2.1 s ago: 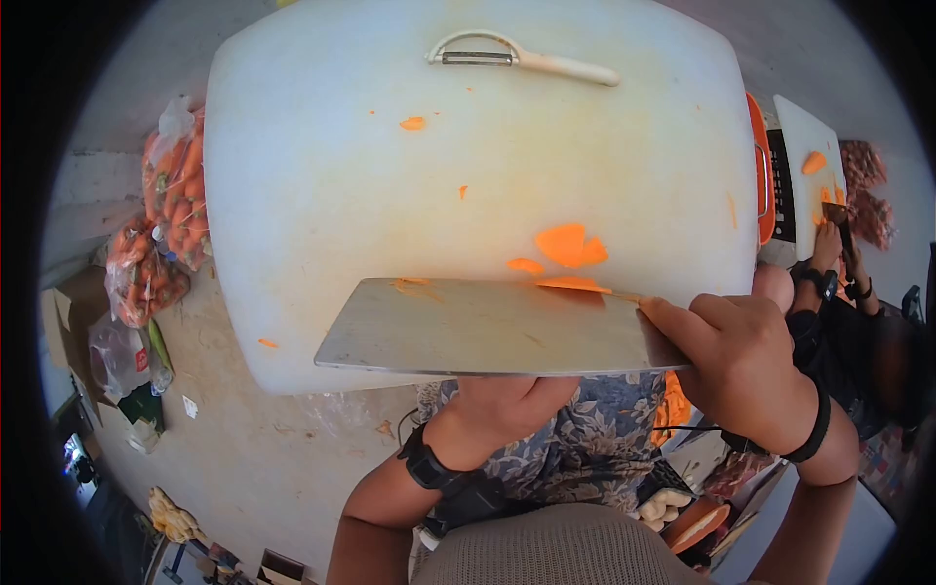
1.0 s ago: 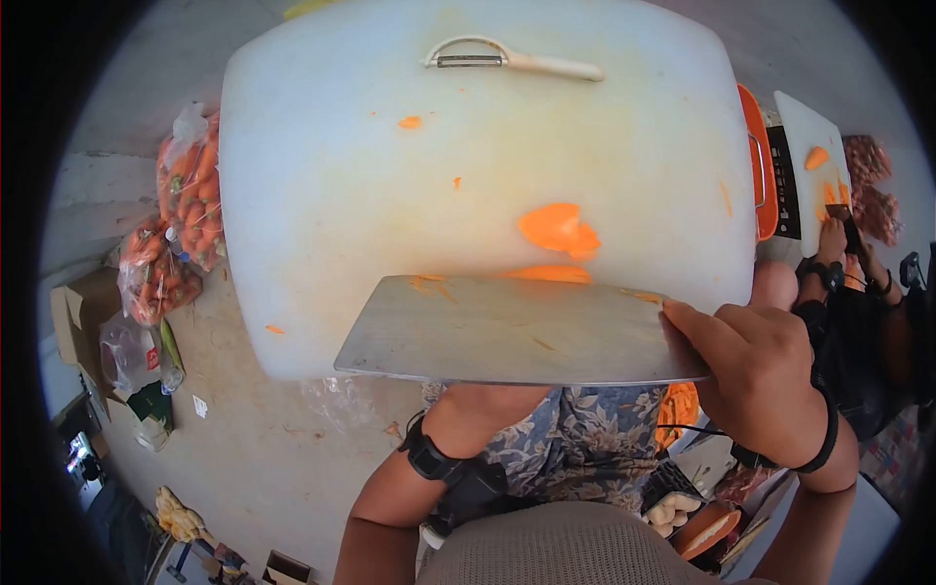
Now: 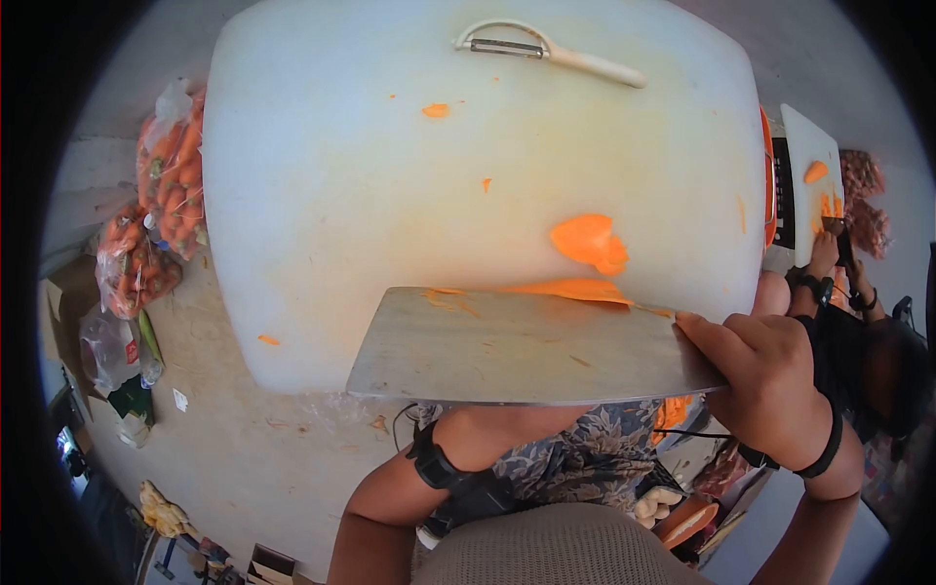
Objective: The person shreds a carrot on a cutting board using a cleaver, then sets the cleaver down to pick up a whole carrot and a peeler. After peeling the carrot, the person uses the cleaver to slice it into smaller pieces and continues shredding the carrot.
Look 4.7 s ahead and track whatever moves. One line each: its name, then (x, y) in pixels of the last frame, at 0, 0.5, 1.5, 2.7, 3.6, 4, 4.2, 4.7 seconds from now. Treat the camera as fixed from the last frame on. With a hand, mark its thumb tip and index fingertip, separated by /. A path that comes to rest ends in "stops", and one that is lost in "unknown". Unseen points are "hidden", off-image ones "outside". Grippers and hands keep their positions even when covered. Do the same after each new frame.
steel cleaver: (529, 347) (509, 319) (560, 360) (533, 354) (481, 320) (545, 362) (555, 362) (544, 361)
peeled carrot piece: (580, 285) (588, 284) (549, 290) (568, 293) (552, 289) stops
right hand: (713, 363)/(690, 320) (686, 340)/(675, 318) (729, 387)/(720, 355) (719, 393)/(694, 329) (661, 338)/(657, 324) (725, 388)/(709, 347) (736, 400)/(714, 357) (724, 390)/(704, 340)

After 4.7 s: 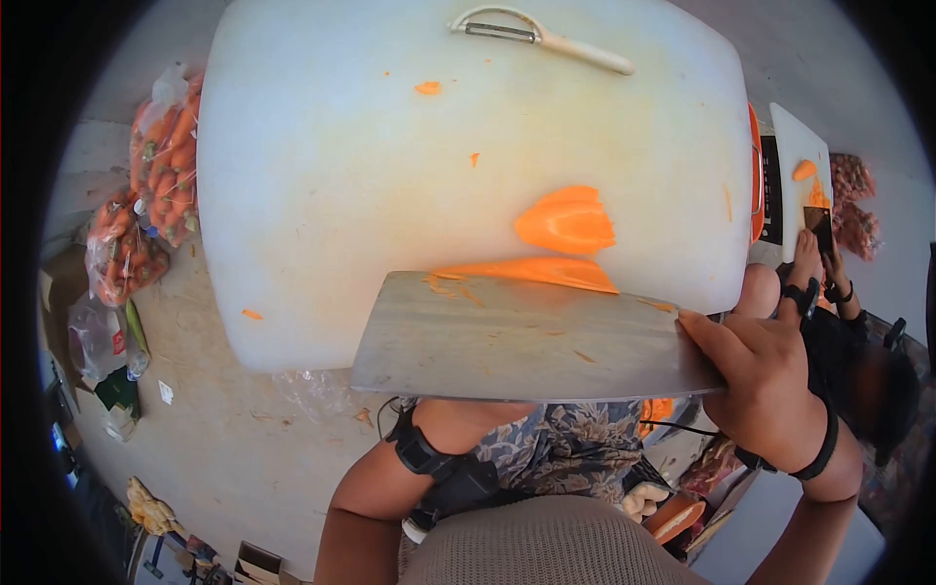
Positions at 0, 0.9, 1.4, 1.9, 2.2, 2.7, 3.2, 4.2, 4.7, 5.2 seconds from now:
steel cleaver: (529, 339) (450, 291) (507, 339) (546, 333) (547, 336) (536, 340) (496, 331) (490, 325) (523, 350) (525, 355)
peeled carrot piece: (534, 272) (531, 269) (529, 267) (531, 265) (524, 266) (532, 271) (556, 271) (533, 266) (516, 270) (515, 273)
left hand: (552, 359)/(558, 320) (565, 328)/(576, 321) (553, 346)/(558, 319) (554, 352)/(561, 310) (543, 361)/(548, 309) (553, 348)/(558, 311) (577, 352)/(582, 315) (540, 338)/(557, 322) (518, 363)/(527, 343) (518, 371)/(524, 345)
right hand: (713, 370)/(691, 317) (625, 298)/(621, 282) (702, 370)/(678, 321) (720, 375)/(704, 331) (727, 371)/(704, 323) (714, 366)/(688, 311) (685, 353)/(657, 297) (678, 350)/(656, 306) (703, 375)/(690, 328) (699, 378)/(679, 321)

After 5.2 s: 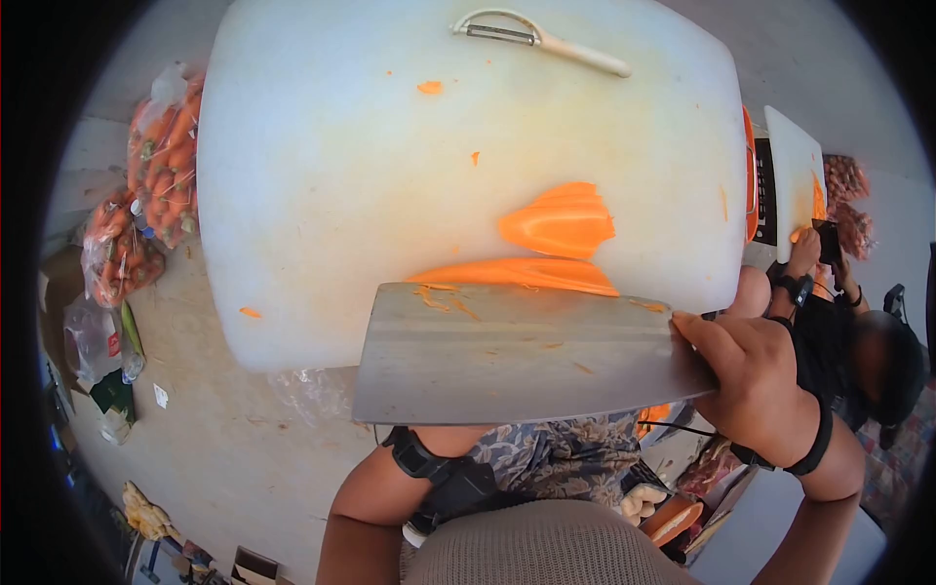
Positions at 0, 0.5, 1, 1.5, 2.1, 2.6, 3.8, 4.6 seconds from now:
steel cleaver: (526, 354) (525, 356) (514, 348) (467, 304) (514, 339) (525, 347) (496, 324) (462, 279)
peeled carrot piece: (515, 273) (530, 278) (543, 276) (534, 273) (521, 268) (517, 272) (550, 268) (593, 314)
left hand: (518, 371)/(524, 345) (531, 378)/(535, 349) (567, 368)/(569, 333) (563, 327)/(577, 317) (539, 334)/(550, 315) (544, 352)/(541, 322) (557, 347)/(575, 327) (554, 318)/(572, 307)
right hand: (699, 374)/(679, 318) (696, 372)/(674, 317) (684, 367)/(660, 305) (632, 306)/(619, 286) (698, 372)/(684, 329) (704, 372)/(688, 333) (676, 357)/(651, 305) (638, 307)/(624, 281)

